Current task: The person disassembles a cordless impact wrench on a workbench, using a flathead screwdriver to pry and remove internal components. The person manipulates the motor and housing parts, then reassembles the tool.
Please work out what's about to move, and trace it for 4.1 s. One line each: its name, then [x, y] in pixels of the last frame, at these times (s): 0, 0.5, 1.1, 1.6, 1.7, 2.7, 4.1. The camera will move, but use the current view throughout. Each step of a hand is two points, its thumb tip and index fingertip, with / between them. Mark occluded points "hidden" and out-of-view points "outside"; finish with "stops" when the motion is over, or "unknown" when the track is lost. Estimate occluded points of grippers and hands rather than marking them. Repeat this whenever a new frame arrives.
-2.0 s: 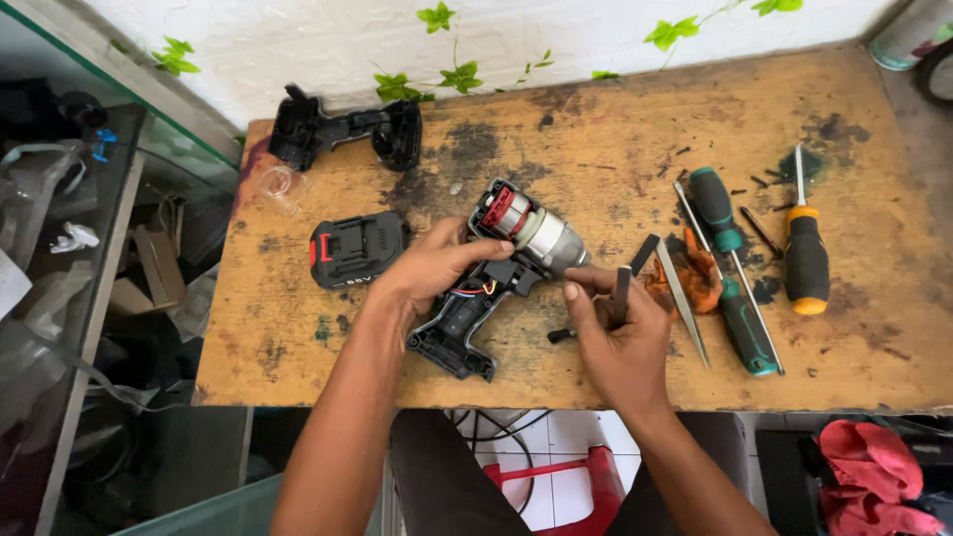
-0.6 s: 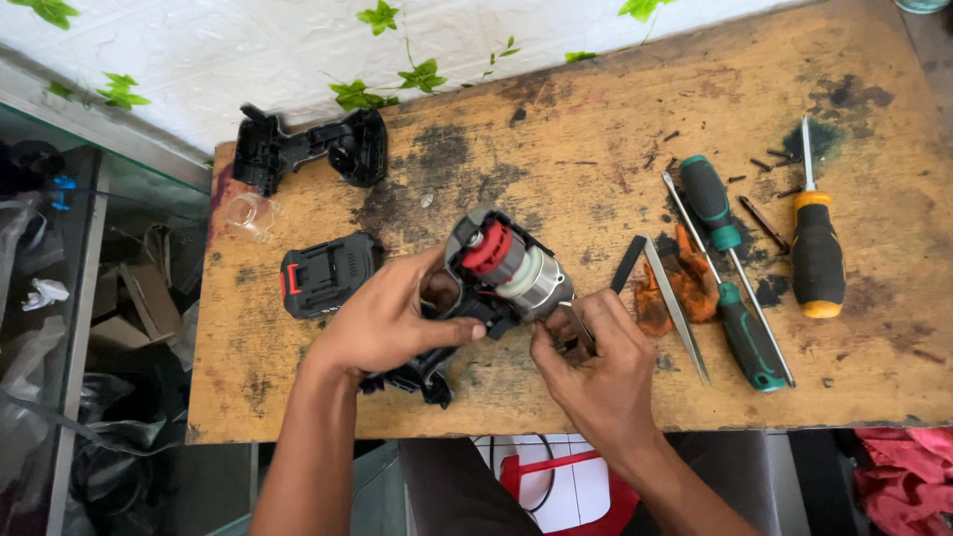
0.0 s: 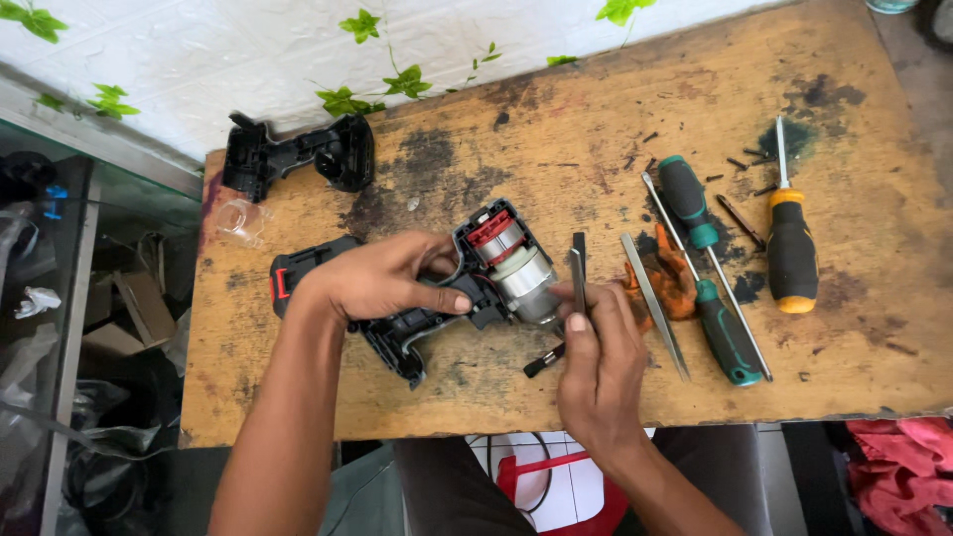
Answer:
opened cordless impact wrench with exposed motor: [471, 293] [469, 281] [467, 269] [456, 269] [456, 269] [461, 263] [461, 277]
metal tweezers: [578, 283] [604, 282] [613, 286] [648, 325] [653, 312] [514, 212] [535, 211]
left hand: [470, 305]/[447, 286] [468, 295]/[447, 273] [460, 279]/[453, 224] [504, 317]/[499, 296] [502, 314]/[495, 294] [504, 305]/[504, 290] [508, 318]/[504, 304]
right hand: [581, 317]/[551, 292] [603, 310]/[582, 290] [605, 310]/[588, 286] [606, 314]/[623, 301] [604, 303]/[622, 292] [490, 233]/[492, 228] [511, 230]/[506, 216]

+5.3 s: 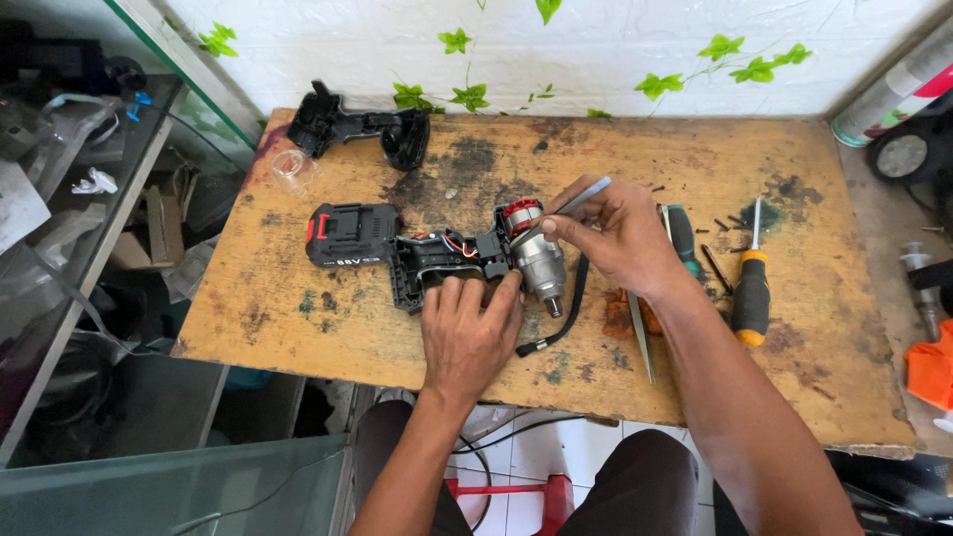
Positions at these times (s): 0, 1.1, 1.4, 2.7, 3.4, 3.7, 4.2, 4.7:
opened cordless impact wrench with exposed motor: [488, 249] [491, 248] [497, 251] [511, 253] [510, 250] [506, 249] [498, 252] [490, 252]
left hand: [515, 293]/[515, 274] [518, 292]/[519, 276] [521, 298]/[496, 248] [517, 286]/[508, 235] [508, 287]/[507, 233] [507, 297]/[506, 242] stops

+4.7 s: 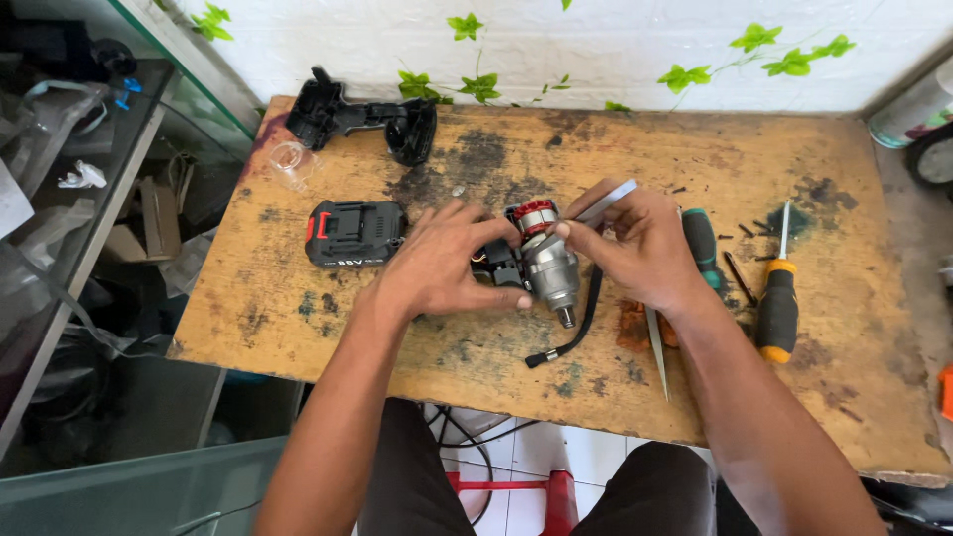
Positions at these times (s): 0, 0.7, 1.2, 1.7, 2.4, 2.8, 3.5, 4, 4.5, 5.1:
left hand: [530, 305]/[513, 250] [519, 289]/[510, 252] [519, 288]/[509, 255] [517, 291]/[508, 252] [521, 296]/[514, 244] [519, 296]/[513, 240] [528, 306]/[512, 293] [528, 307]/[530, 293] stops

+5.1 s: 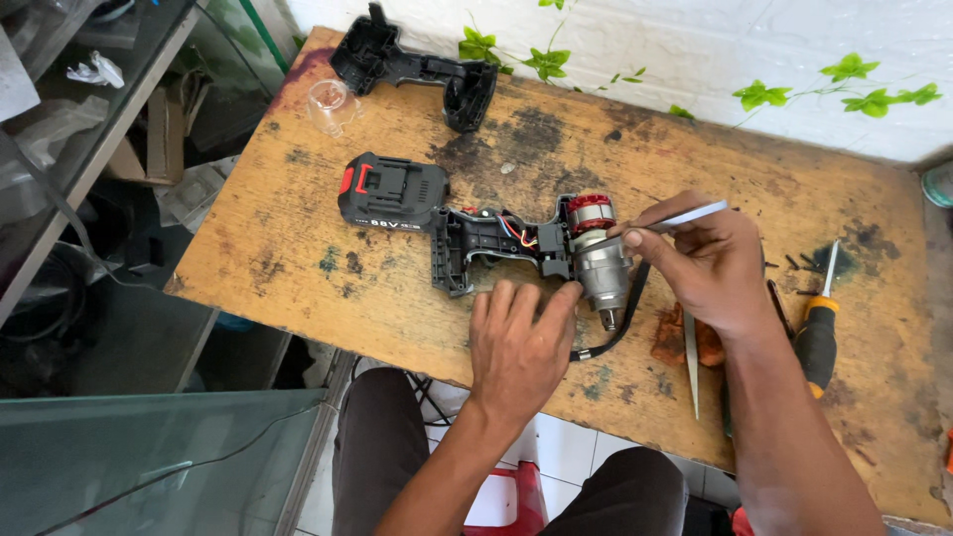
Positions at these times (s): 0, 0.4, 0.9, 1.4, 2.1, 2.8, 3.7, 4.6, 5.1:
metal tweezers: [655, 228] [659, 228] [659, 233] [666, 237] [662, 244] stops
right hand: [636, 235]/[641, 221] [636, 235]/[641, 224] [631, 249]/[640, 233] [638, 245]/[647, 234] [632, 253]/[638, 242] stops

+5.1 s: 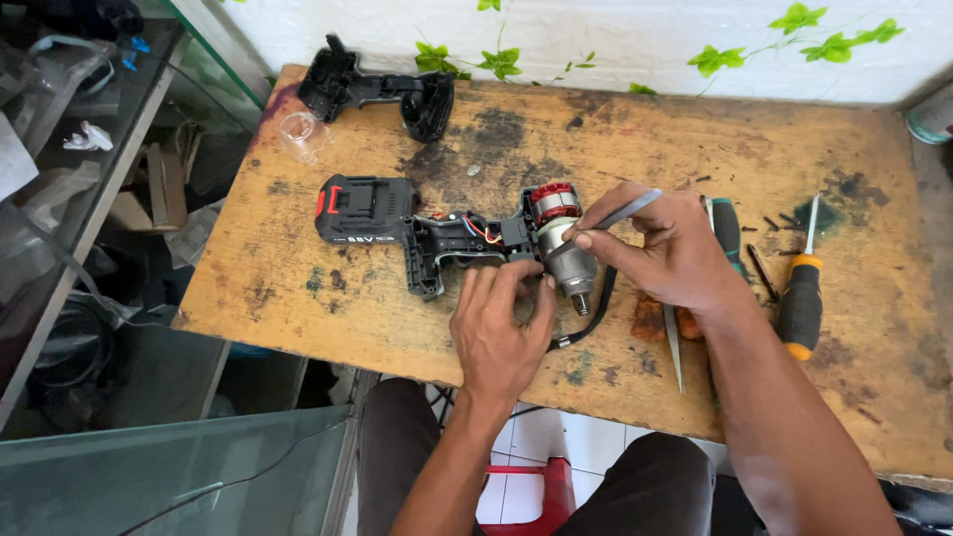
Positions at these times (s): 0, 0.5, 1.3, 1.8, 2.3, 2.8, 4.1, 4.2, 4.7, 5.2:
metal tweezers: [603, 225] [604, 224] [602, 227] [601, 228] [603, 229] [601, 231] [621, 225] [617, 224] [554, 234] [562, 243]
left hand: [544, 284]/[541, 274] [541, 281]/[532, 280] [541, 279]/[537, 270] [540, 287]/[535, 266] [539, 301]/[541, 292] [537, 288]/[538, 283] [544, 283]/[546, 282] [545, 291]/[542, 287] [544, 292]/[550, 293] [542, 286]/[552, 295]
right hand: [572, 233]/[575, 226] [574, 235]/[575, 225] [577, 234]/[575, 225] [573, 235]/[576, 229] [576, 240]/[580, 232] [569, 235]/[569, 228] [592, 249]/[585, 239] [587, 251]/[581, 240] [532, 256]/[527, 253] [547, 262]/[536, 258]

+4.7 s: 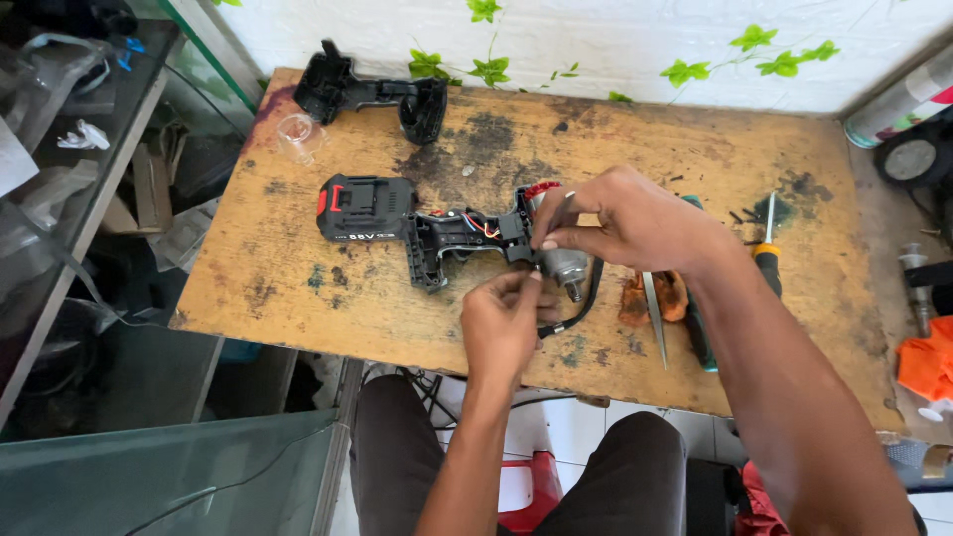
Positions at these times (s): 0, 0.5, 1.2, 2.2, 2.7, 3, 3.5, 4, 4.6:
metal tweezers: [557, 222] [565, 230] [621, 270] [614, 274] [611, 280] [608, 283] [605, 283] [603, 280] [646, 279]
left hand: [541, 280]/[545, 282] [539, 274]/[548, 284] [540, 273]/[542, 280] [539, 267]/[543, 278] [543, 267]/[546, 276] [542, 266]/[543, 275] [540, 266]/[544, 278] [541, 266]/[543, 277] [537, 223]/[508, 173]
right hand: [537, 242]/[533, 240] [551, 248]/[541, 244] [587, 273]/[593, 262] [585, 269]/[586, 264] [577, 275]/[578, 269] [577, 274]/[577, 270] [573, 271]/[575, 267] [575, 267]/[573, 265] [614, 262]/[618, 257]

